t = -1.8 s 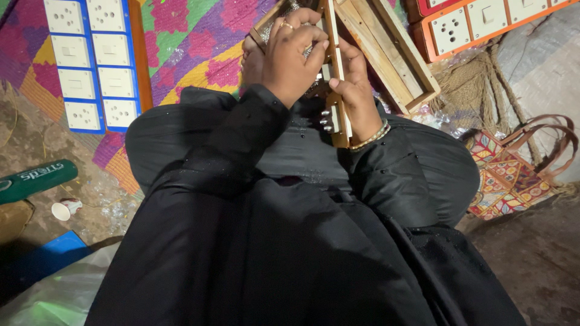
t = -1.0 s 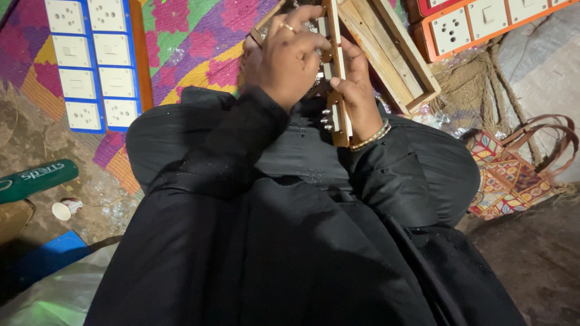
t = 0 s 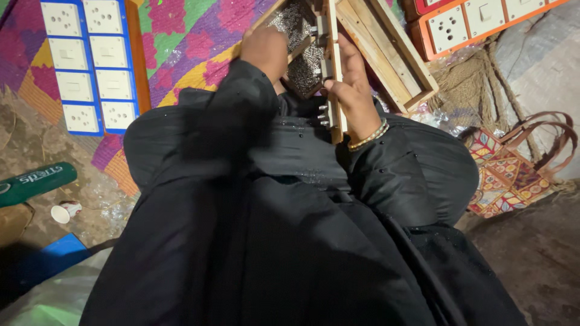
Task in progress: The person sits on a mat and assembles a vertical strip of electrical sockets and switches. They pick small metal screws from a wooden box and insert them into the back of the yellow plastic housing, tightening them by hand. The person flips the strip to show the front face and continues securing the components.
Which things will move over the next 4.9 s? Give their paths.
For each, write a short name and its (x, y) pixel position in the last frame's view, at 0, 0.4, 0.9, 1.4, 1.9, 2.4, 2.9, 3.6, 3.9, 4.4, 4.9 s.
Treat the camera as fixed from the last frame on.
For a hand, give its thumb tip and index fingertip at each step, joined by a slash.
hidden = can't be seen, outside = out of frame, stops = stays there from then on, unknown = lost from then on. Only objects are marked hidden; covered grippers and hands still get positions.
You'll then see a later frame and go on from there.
left hand: (283, 52)/(283, 46) (277, 50)/(275, 49) (296, 31)/(294, 33) (322, 49)/(319, 48) (324, 48)/(322, 47) (323, 47)/(322, 47) (322, 48)/(321, 49) (324, 52)/(323, 48) (324, 54)/(325, 49) (310, 56)/(324, 49) (314, 59)/(327, 53)
right hand: (328, 85)/(336, 36) (331, 85)/(336, 47) (333, 80)/(339, 49) (332, 80)/(336, 46) (333, 79)/(335, 47) (336, 81)/(335, 48) (336, 81)/(335, 48) (335, 82)/(336, 47) (336, 81)/(337, 48) stops

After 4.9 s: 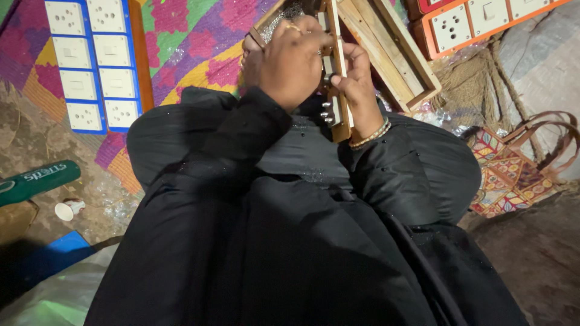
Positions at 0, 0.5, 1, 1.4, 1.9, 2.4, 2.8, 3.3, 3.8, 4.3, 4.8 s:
yellow socket and switch panel: (336, 65) (338, 67) (336, 69) (335, 68) (318, 48) (325, 42) (339, 40) (329, 37) (322, 32) stops
left hand: (315, 57)/(328, 51) (317, 60)/(328, 56) (315, 62)/(326, 56) (329, 46)/(301, 21) (313, 20)/outside (307, 12)/outside (286, 47)/(288, 44) (286, 45)/(291, 41) (303, 41)/(299, 41) (318, 50)/(312, 48) (318, 47)/(314, 43)
right hand: (337, 82)/(339, 50) (334, 85)/(338, 49) (334, 82)/(339, 47) (333, 85)/(338, 47) (318, 95)/(325, 39) (333, 84)/(333, 47) (343, 78)/(347, 42) (338, 77)/(337, 45) (333, 75)/(335, 45) (327, 73)/(329, 45) (328, 74)/(330, 45)

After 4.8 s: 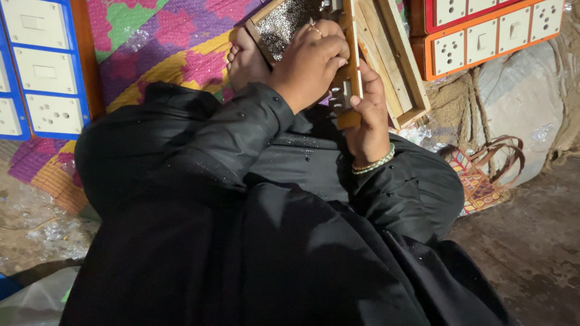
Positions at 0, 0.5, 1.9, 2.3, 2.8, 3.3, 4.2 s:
left hand: (342, 61)/(340, 56) (347, 64)/(342, 60) (336, 64)/(343, 64) (302, 43)/(306, 40) (286, 46)/(286, 47) (328, 53)/(325, 50) (349, 67)/(346, 65)
right hand: (355, 98)/(356, 62) (356, 98)/(357, 59) (355, 100)/(356, 59) (356, 101)/(358, 59) (356, 101)/(360, 65) (362, 97)/(364, 72) (362, 94)/(363, 71)

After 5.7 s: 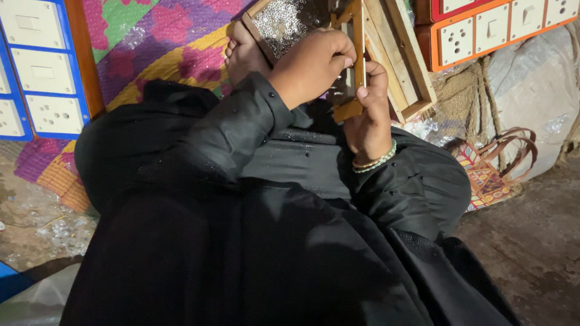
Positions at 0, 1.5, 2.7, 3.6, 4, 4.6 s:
yellow socket and switch panel: (356, 36) (356, 39) (354, 40) (363, 18) (355, 13) (339, 22)
left hand: (350, 59)/(348, 56) (337, 60)/(347, 60) (336, 69)/(344, 65) (365, 60)/(324, 1) (365, 61)/(330, 5) (351, 49)/outside
right hand: (363, 88)/(362, 61) (361, 88)/(359, 62) (359, 92)/(359, 64) (368, 93)/(369, 64) (355, 95)/(364, 60) (336, 92)/(351, 57)

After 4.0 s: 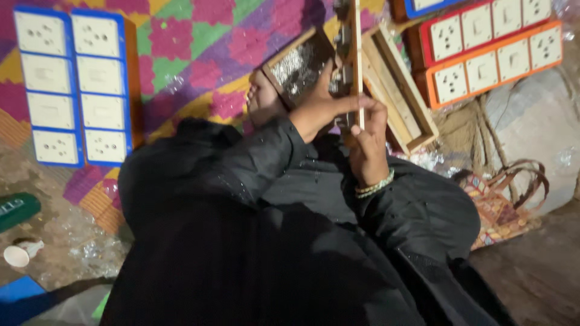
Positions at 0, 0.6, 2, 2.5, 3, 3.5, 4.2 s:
yellow socket and switch panel: (353, 63) (342, 71) (344, 80) (345, 82) (355, 84) stops
left hand: (364, 100)/(334, 58) (352, 91)/(318, 50) (293, 82)/(292, 85) (299, 76)/(301, 73) (348, 108)/(341, 106) (347, 105)/(345, 104) (352, 108)/(348, 103)
right hand: (357, 128)/(364, 99) (341, 126)/(353, 98) (351, 122)/(363, 109) stops

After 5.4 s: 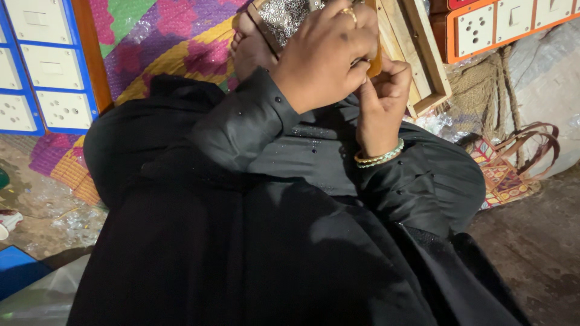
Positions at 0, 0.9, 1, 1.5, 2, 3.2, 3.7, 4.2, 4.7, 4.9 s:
left hand: (358, 63)/(361, 52) (360, 58)/(357, 57) (360, 57)/(359, 53) (359, 64)/(359, 52) (361, 60)/(360, 55) (354, 59)/(358, 59) (354, 66)/(356, 67) (355, 64)/(359, 60) (355, 70)/(356, 62) (357, 71)/(361, 59)

